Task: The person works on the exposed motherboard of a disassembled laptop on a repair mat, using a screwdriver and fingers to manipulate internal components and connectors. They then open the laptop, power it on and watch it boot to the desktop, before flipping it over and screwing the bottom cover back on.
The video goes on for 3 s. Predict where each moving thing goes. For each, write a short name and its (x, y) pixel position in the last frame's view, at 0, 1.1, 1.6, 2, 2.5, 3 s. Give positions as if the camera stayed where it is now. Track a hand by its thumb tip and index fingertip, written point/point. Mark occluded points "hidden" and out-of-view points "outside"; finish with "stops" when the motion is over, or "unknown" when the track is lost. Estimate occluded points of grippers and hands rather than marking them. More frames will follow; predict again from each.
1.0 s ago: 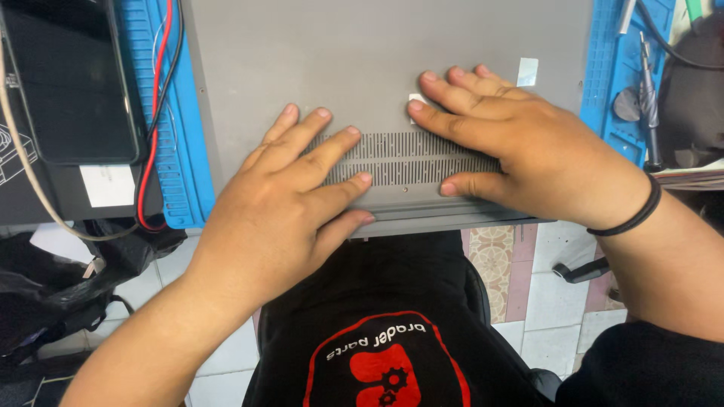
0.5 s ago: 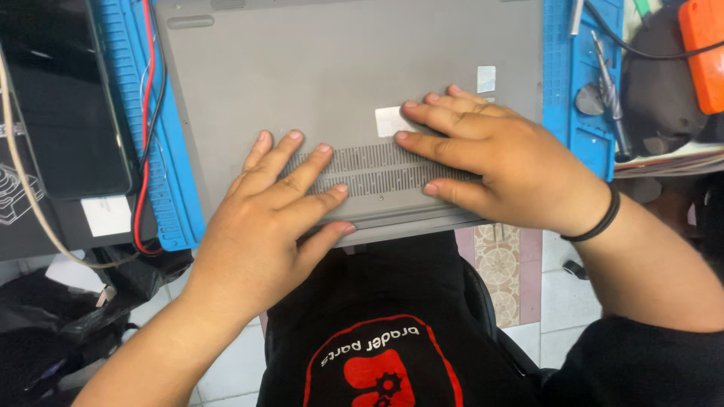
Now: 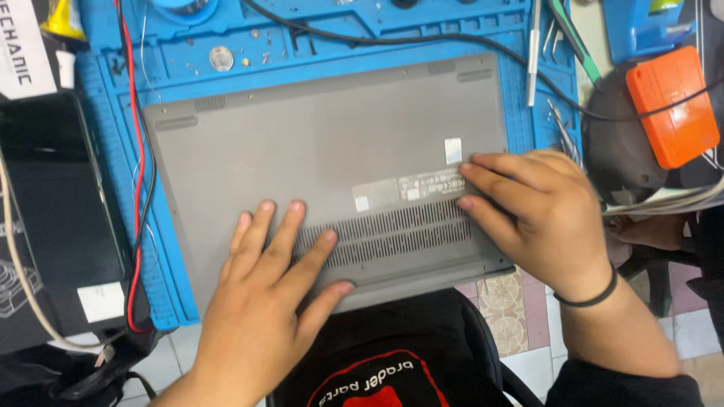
dark metal precision screwdriver: (568, 145) (565, 146) (530, 13) outside (179, 29) (197, 54)
left hand: (344, 289)/(328, 235) (352, 287)/(321, 240) (361, 289)/(328, 236) (367, 297)/(336, 239) (378, 296)/(345, 234) (382, 304)/(350, 238)
right hand: (462, 204)/(469, 169) (557, 158)/(576, 156) (515, 32)/(538, 11) (408, 13)/outside (201, 52)/(184, 20) (202, 69)/(197, 48)

